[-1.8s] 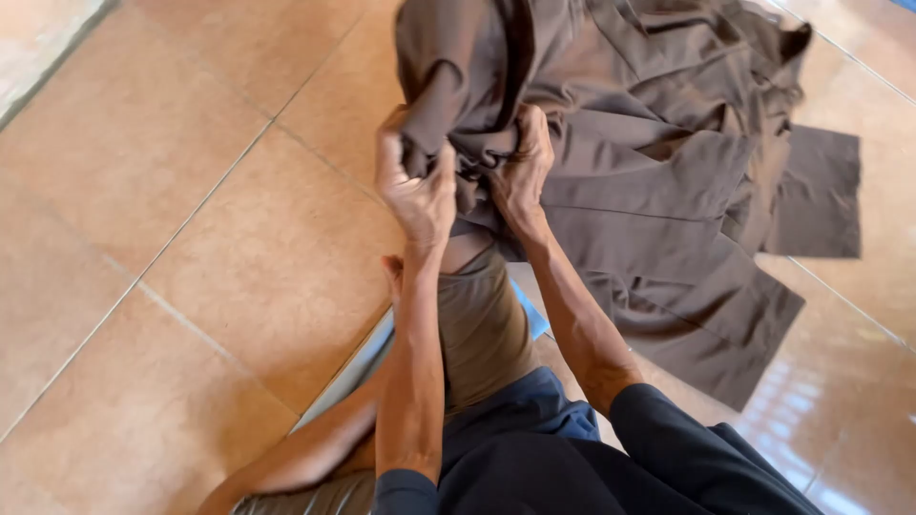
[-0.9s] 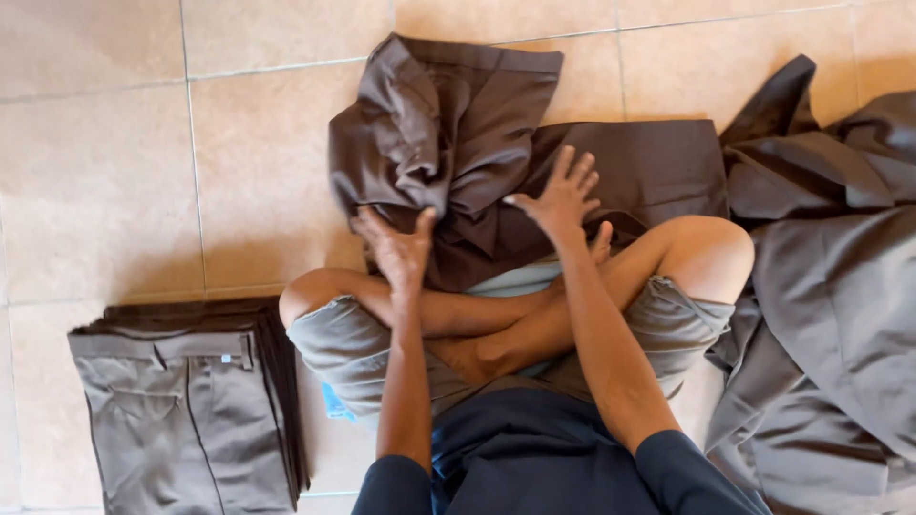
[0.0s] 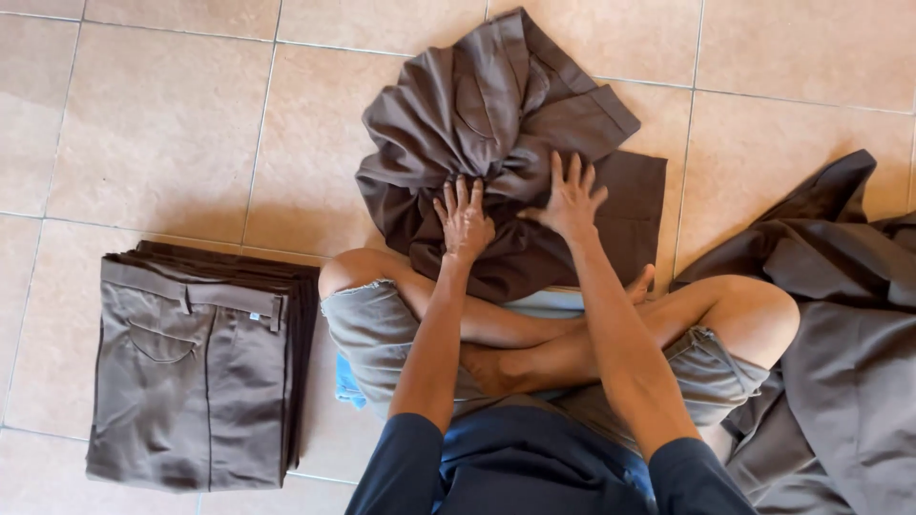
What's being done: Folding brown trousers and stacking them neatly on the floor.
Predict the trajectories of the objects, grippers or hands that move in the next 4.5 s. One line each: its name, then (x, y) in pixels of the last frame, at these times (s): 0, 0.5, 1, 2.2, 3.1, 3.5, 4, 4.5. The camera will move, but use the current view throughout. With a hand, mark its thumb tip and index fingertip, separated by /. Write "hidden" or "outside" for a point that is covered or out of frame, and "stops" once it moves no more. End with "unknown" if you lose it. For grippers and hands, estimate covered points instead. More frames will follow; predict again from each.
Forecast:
brown trousers: (494, 164) (499, 174) (505, 176) (504, 201) (509, 192) (508, 189) (507, 182) (509, 181)
left hand: (486, 221)/(477, 181) (467, 208)/(460, 190) (500, 191)/(498, 183) (427, 184)/(446, 201) (517, 216)/(474, 174) (516, 216)/(471, 175) (564, 238)/(551, 187) (547, 231)/(543, 207)
right hand: (525, 217)/(557, 155) (526, 214)/(536, 250) (525, 252)/(510, 220) (516, 260)/(512, 244) (579, 200)/(605, 176) (571, 220)/(581, 206) (567, 231)/(551, 218) (552, 234)/(544, 210)

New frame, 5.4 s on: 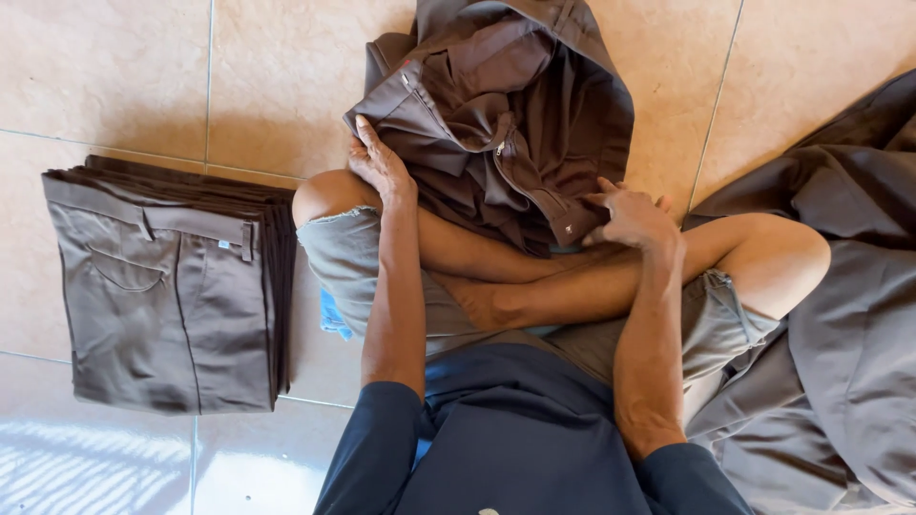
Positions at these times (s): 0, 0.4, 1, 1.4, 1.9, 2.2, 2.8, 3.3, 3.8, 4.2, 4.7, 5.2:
brown trousers: (498, 122) (527, 136) (537, 121) (513, 120) (511, 81) (557, 82) (568, 56) (568, 70) (566, 75) (560, 82) stops
left hand: (362, 122)/(371, 124) outside/(467, 14) (608, 148)/(628, 140) (543, 115)/(526, 95) outside (304, 55)/(298, 54) (337, 101)/(314, 106) (336, 95)/(322, 104) (333, 91)/(314, 102) (324, 92)/(313, 105) (323, 93)/(315, 107) (317, 98)/(310, 112)
right hand: (584, 242)/(585, 196) (655, 147)/(642, 176) (630, 190)/(635, 178) (592, 169)/(609, 164) (614, 163)/(625, 140) (513, 194)/(531, 136) (711, 129)/(700, 133) (621, 137)/(626, 110) (598, 155)/(603, 138) (603, 185)/(607, 181) (633, 141)/(629, 134) (627, 171)/(621, 159)

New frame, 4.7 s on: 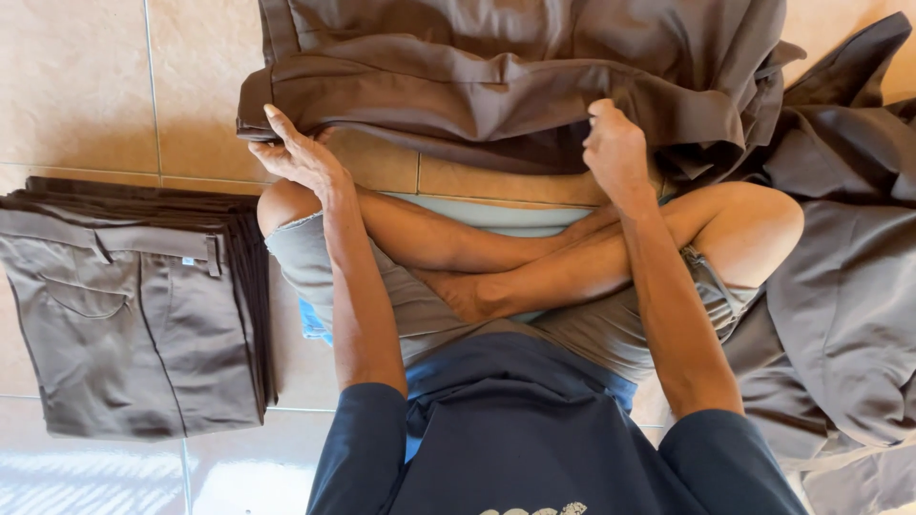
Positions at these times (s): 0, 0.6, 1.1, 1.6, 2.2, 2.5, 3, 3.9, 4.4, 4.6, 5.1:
brown trousers: (515, 83) (512, 81) (495, 43) (509, 47) (490, 39) (466, 47) (463, 74) (483, 62) (444, 64) (441, 66) (438, 75)
left hand: (262, 103)/(256, 117) (255, 110)/(251, 124) (277, 102)/(288, 117) (236, 82)/(186, 98) (457, 92)/(474, 37) (356, 61)/(351, 20) (307, 73)/(300, 29) (319, 163)/(325, 149) (380, 137)/(372, 95) (382, 116)/(371, 96) (387, 44)/(375, 31)
right hand: (593, 130)/(590, 124) (590, 161)/(583, 150) (682, 98)/(681, 94) (613, 125)/(602, 118) (595, 96)/(604, 95) (587, 113)/(598, 97) (649, 123)/(645, 111) (600, 182)/(597, 170) (570, 149)/(569, 126) (624, 95)/(636, 81) (636, 99)/(661, 98)

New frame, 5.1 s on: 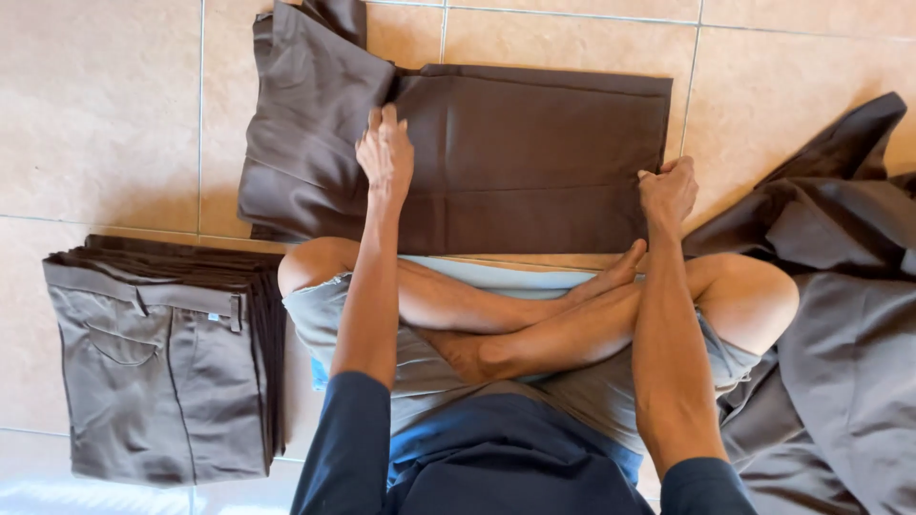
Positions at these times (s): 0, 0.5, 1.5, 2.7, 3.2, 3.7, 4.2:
brown trousers: (451, 154) (453, 150) (431, 142) (429, 132) (426, 131) (443, 134) (422, 139)
left hand: (405, 130)/(395, 120) (408, 99)/(403, 109) (426, 162)/(386, 135) (444, 172)/(413, 143) stops
right hand: (642, 173)/(667, 173) (643, 155)/(648, 163) (632, 156)/(640, 159) (607, 165)/(621, 141) (640, 151)/(641, 158) (653, 166)/(659, 168) (605, 163)/(619, 171)

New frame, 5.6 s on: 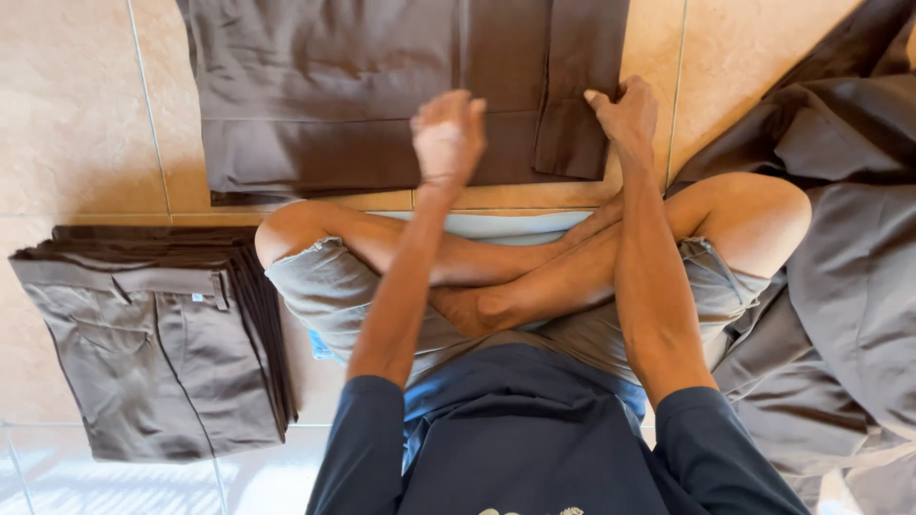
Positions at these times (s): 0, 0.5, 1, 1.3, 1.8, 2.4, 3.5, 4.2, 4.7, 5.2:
brown trousers: (408, 86) (384, 80) (413, 80) (418, 84) (399, 79) (457, 78) (444, 89) (398, 67) (446, 51) (441, 54)
left hand: (478, 107)/(468, 100) (460, 116)/(450, 112) (490, 127)/(482, 124) (487, 114)/(485, 111) (386, 127)/(371, 124) (478, 107)/(456, 107) (471, 133)/(464, 120) (510, 171)/(507, 168) (369, 86)/(354, 90) (339, 106)/(333, 112)
right hand: (599, 92)/(615, 100) (583, 95)/(587, 106) (608, 111)/(618, 109) (626, 107)/(639, 115) (593, 92)/(600, 96) (660, 93)/(695, 90) (690, 45)/(707, 36) (503, 97)/(520, 97) (562, 70)/(576, 74) (546, 75)/(562, 82)

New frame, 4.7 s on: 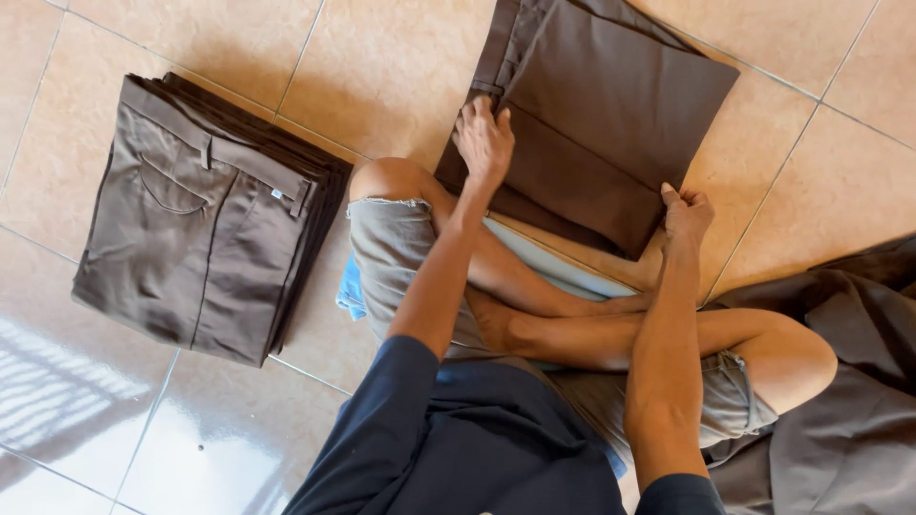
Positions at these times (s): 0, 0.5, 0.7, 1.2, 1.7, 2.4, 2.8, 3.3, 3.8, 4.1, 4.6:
brown trousers: (587, 122) (582, 122) (585, 124) (592, 121) (597, 121) (663, 85) (613, 134) (614, 141) (624, 143) (636, 138) (644, 129)
left hand: (511, 116)/(497, 112) (475, 118)/(468, 120) (480, 124)/(467, 124) (485, 129)/(467, 120) (516, 114)/(500, 95) (674, 207)/(686, 202) (594, 241)/(594, 217) (568, 229)/(555, 223) (566, 217)/(553, 220) (511, 101)/(489, 82) (546, 170)/(525, 152)
right hand: (668, 184)/(677, 192) (656, 181)/(663, 194) (658, 185)/(677, 191) (630, 181)/(665, 161) (633, 172)/(667, 160) (751, 187)/(721, 174) (621, 217)/(612, 246) (627, 223)/(635, 240) (630, 228)/(643, 237) (648, 234)/(647, 246) (676, 214)/(717, 199)

